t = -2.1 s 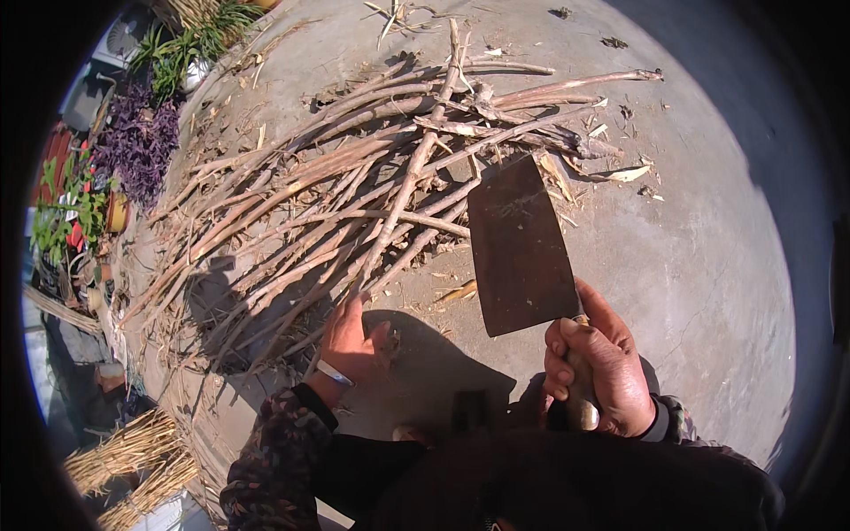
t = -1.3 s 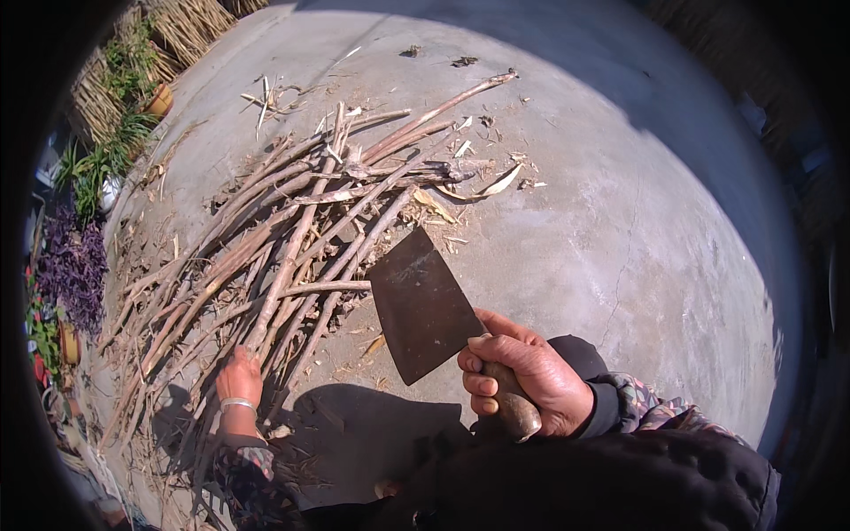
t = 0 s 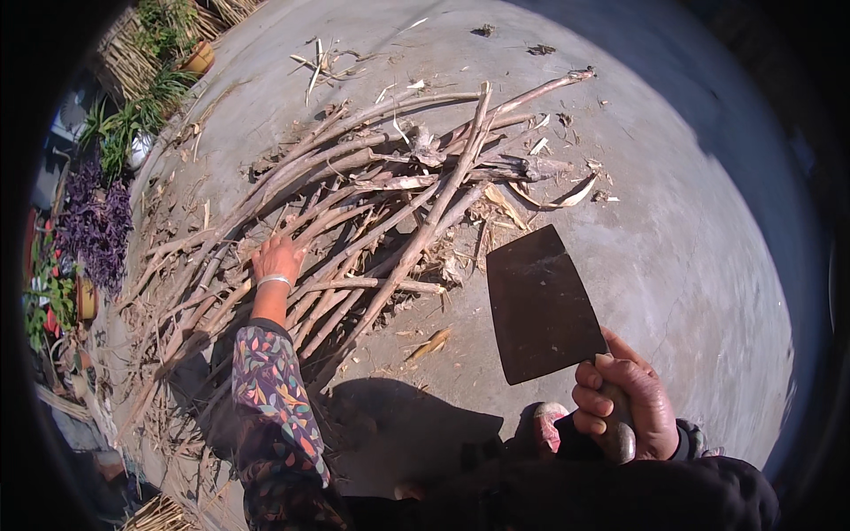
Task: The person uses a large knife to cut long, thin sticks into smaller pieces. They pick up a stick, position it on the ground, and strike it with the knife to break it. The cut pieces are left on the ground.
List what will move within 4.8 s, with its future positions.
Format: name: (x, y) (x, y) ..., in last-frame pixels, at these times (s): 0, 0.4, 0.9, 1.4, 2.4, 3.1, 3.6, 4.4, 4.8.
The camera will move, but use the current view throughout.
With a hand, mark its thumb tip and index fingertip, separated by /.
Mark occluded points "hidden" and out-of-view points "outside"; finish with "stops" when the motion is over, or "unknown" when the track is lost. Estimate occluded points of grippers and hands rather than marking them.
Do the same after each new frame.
large cleaver: (547, 312) (544, 326) (546, 344) (538, 350) (523, 325) (532, 330) (560, 347) (567, 327) (556, 371)
long reddish stick with frayed tip: (332, 202) (327, 183) (332, 220) (332, 220) (332, 220) (332, 220) (332, 220) (349, 203) (348, 224)
thick stick with hooked root end: (325, 159) (325, 159) (325, 159) (325, 159) (314, 222) (347, 258) (440, 336) stops
left hand: (300, 254)/(286, 244) (259, 246)/(247, 234) (292, 323)/(277, 291) (249, 250)/(219, 220) (252, 261)/(252, 273) (298, 268)/(286, 257) (316, 300)/(298, 284) (291, 282)/(277, 277) (308, 294)/(280, 275)
right hand: (605, 360)/(587, 326) (601, 377)/(585, 339) (608, 388)/(589, 351) (608, 391)/(589, 358) (591, 370)/(570, 333) (597, 381)/(576, 339) (623, 402)/(601, 353) (610, 400)/(602, 344) (610, 420)/(589, 376)

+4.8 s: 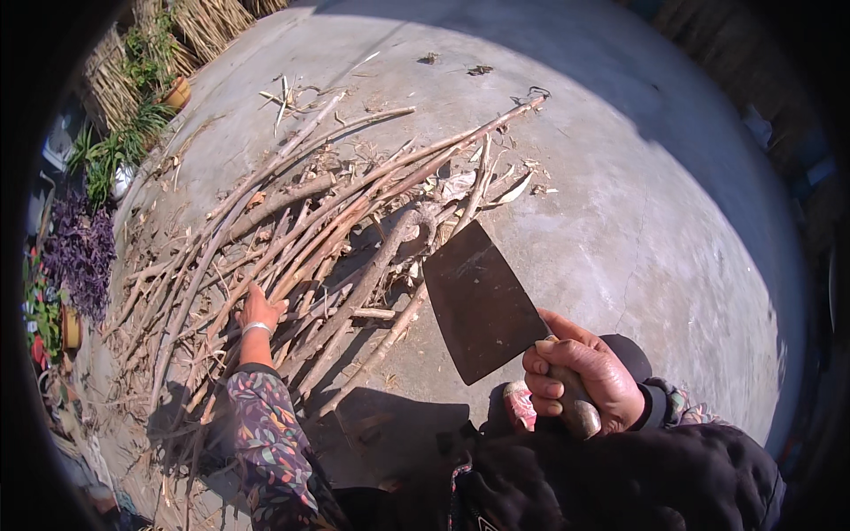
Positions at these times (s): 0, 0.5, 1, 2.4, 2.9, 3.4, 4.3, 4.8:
large cleaver: (486, 308) (491, 317) (472, 321) (485, 276) (457, 278) (460, 270) (469, 243) (560, 254)
long reddish stick with frayed tip: (312, 228) (286, 273) (152, 313) (320, 416) (292, 440) (300, 429) (412, 413) (483, 334)
long thin curved stick: (282, 246) (282, 246) (90, 251) (292, 196) stops
left hand: (282, 304)/(256, 289) (278, 305)/(271, 290) (181, 212)/(191, 172) (458, 340)/(447, 329) (270, 419)/(228, 394) (217, 530)/(226, 529) (267, 449)/(267, 441) (361, 377)/(343, 392)
right hand: (547, 345)/(522, 314) (565, 349)/(543, 314) (559, 324)/(562, 345) (564, 251)/(544, 279) (524, 256)/(516, 261) (531, 250)/(512, 252) (507, 239)/(497, 267) (561, 268)/(562, 260)

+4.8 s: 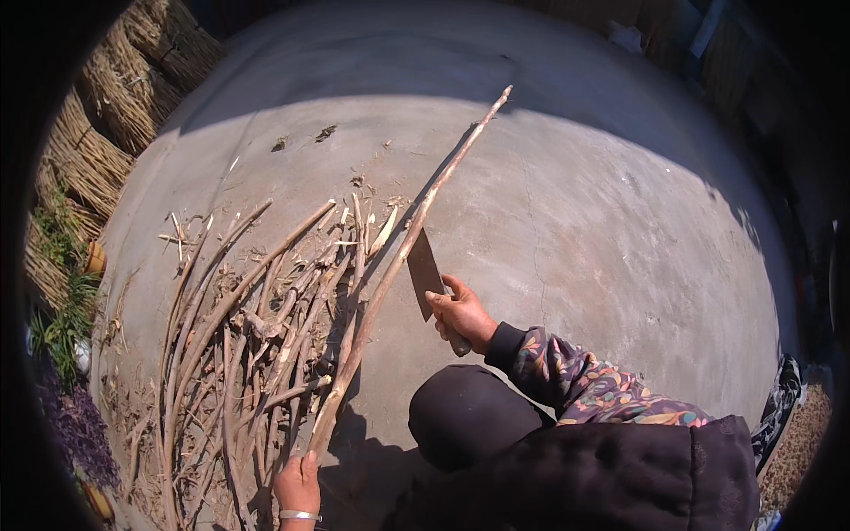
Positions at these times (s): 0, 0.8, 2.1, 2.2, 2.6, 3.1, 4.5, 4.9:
large cleaver: (428, 279) (443, 270) (466, 246) (470, 229) (477, 281) (434, 310) (421, 313) (427, 283)
long reddish stick with frayed tip: (335, 398) (351, 420) (357, 438) (341, 457) (432, 470) (388, 446) (407, 377) (410, 381)
left hand: (310, 455)/(307, 472) (327, 467)/(319, 473) (361, 450)/(339, 463) (368, 442)/(346, 461) (435, 468)/(428, 476) (384, 473)/(370, 481) (404, 405)/(391, 380) (401, 402)/(392, 381)
right hand: (428, 294)/(437, 281) (474, 311)/(471, 293) (491, 284)/(490, 285) (495, 272)/(497, 275) (505, 307)/(506, 298) (466, 342)/(464, 334) (454, 336)/(454, 334) (462, 317)/(465, 313)

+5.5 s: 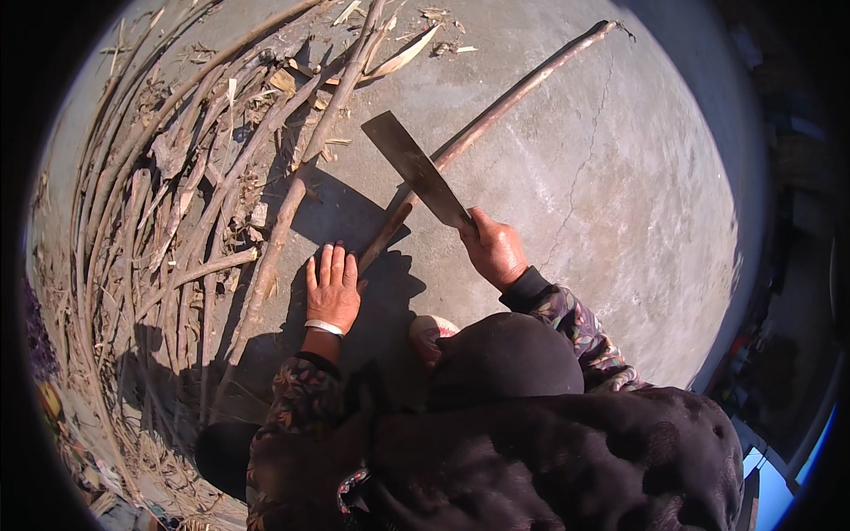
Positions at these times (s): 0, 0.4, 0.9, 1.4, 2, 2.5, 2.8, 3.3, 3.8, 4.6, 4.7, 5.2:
large cleaver: (420, 175) (411, 184) (592, 85) (482, 95) (573, 81) (522, 92) (407, 186) (408, 170) (409, 172) (497, 97) (437, 108) (470, 98)
right hand: (460, 224)/(467, 221) (468, 221)/(477, 216) (539, 181)/(524, 186) (499, 190)/(501, 193) (531, 169)/(522, 178) (500, 192)/(504, 196) (449, 223)/(460, 221) (451, 215)/(459, 210) (449, 209)/(463, 209) (471, 195)/(485, 196) (457, 204)/(471, 204) (463, 192)/(472, 190)

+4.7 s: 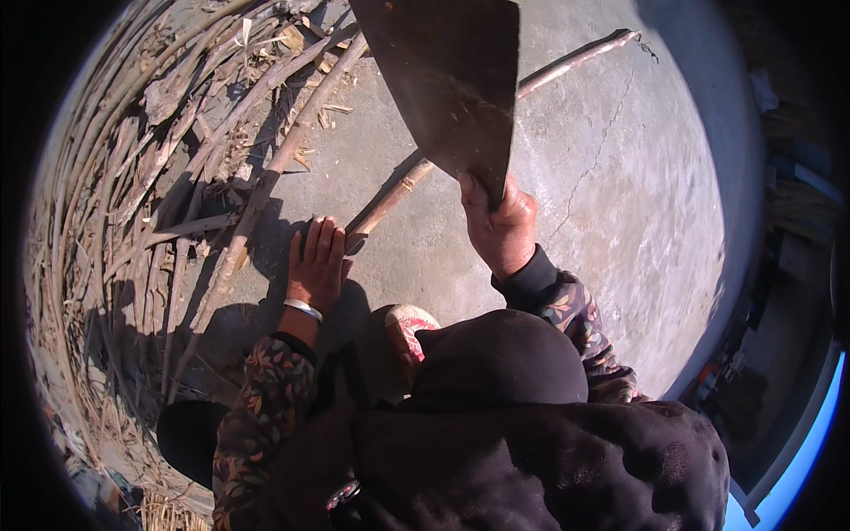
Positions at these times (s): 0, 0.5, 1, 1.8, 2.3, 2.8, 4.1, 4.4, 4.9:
large cleaver: (452, 86) (489, 81) (460, 81) (451, 152) (481, 155) (494, 207) (496, 187) (445, 175) (411, 171)
long reddish stick with frayed tip: (355, 238) (355, 237) (356, 236) (352, 254) (315, 245) (322, 258) (320, 248) (321, 255) (303, 226)
left hand: (346, 262)/(339, 228) (345, 262)/(340, 230) (343, 260)/(339, 229) (340, 256)/(350, 274) (319, 266)/(303, 266) (327, 269)/(302, 270) (303, 280)/(274, 278) (312, 283)/(283, 280) (295, 251)/(268, 242)
right hand: (457, 190)/(472, 192) (465, 178)/(475, 176) (458, 184)/(472, 186) (467, 213)/(472, 208) (492, 225)/(498, 230) (499, 240)/(493, 250) (494, 271)/(498, 242) (468, 257)/(472, 226) (439, 239)/(442, 224)

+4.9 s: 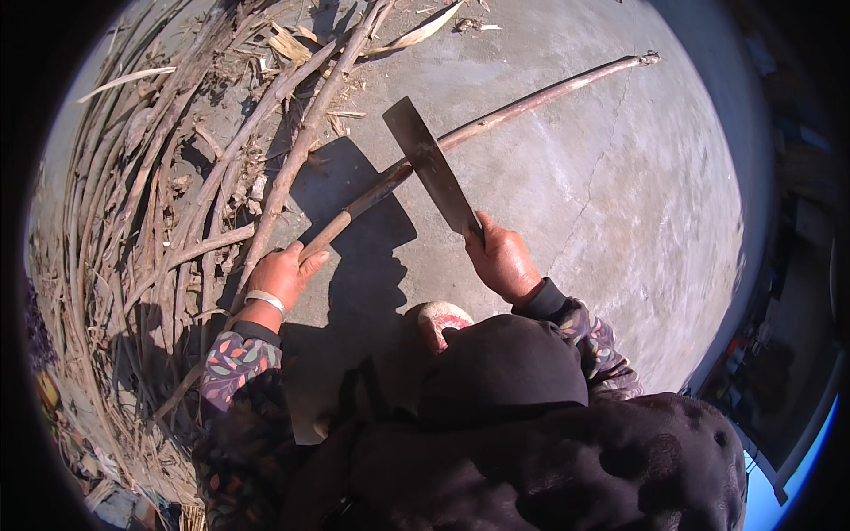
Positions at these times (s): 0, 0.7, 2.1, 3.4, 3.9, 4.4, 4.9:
large cleaver: (432, 170) (628, 90) (404, 139) (498, 250) stops
long reddish stick with frayed tip: (327, 234) (354, 213) (356, 210) (274, 284) (221, 321) (182, 337) (212, 317)
left hand: (322, 260)/(293, 253) (357, 223)/(331, 220) (357, 222)/(333, 223) (271, 312)/(245, 318) (220, 363)/(195, 375) (197, 385)/(163, 385) (220, 375)/(186, 378)
right hand: (466, 235)/(467, 220) (546, 170)/(537, 178) (450, 214)/(454, 201) (482, 207)/(490, 164) (402, 208)/(422, 181) (388, 334)/(409, 327) (334, 253)/(376, 206)

